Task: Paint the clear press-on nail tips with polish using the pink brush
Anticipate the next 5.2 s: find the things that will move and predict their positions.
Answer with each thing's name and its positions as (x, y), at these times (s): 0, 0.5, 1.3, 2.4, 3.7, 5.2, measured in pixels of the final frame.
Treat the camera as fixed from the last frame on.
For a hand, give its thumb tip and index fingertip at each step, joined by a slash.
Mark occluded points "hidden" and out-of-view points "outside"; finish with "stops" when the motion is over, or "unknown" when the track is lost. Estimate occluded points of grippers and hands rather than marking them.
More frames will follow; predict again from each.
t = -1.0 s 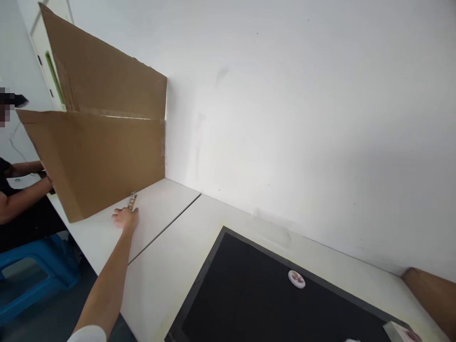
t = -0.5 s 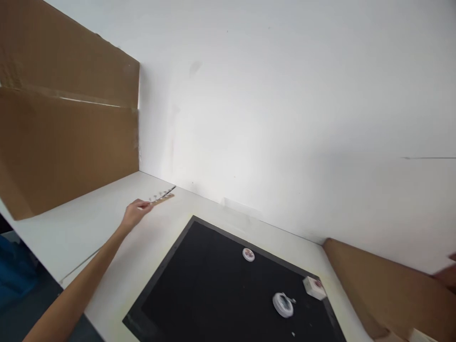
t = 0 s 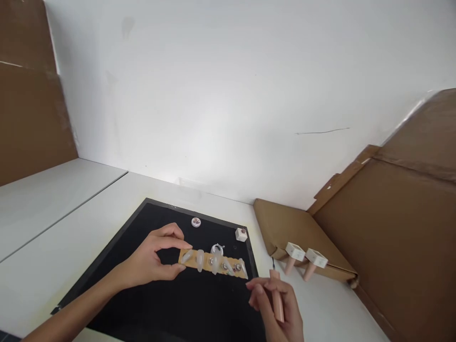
wooden holder strip with clear nail tips: (213, 263) (233, 293) (225, 301) stops
pink nail polish brush: hidden (261, 254) (254, 259) (310, 255) (338, 268) (369, 275)
left hand: (181, 261)/(194, 251) (202, 285)/(217, 279) (199, 293)/(212, 287) (202, 237)/(206, 235) (201, 245)/(203, 244) (203, 252)/(208, 249)

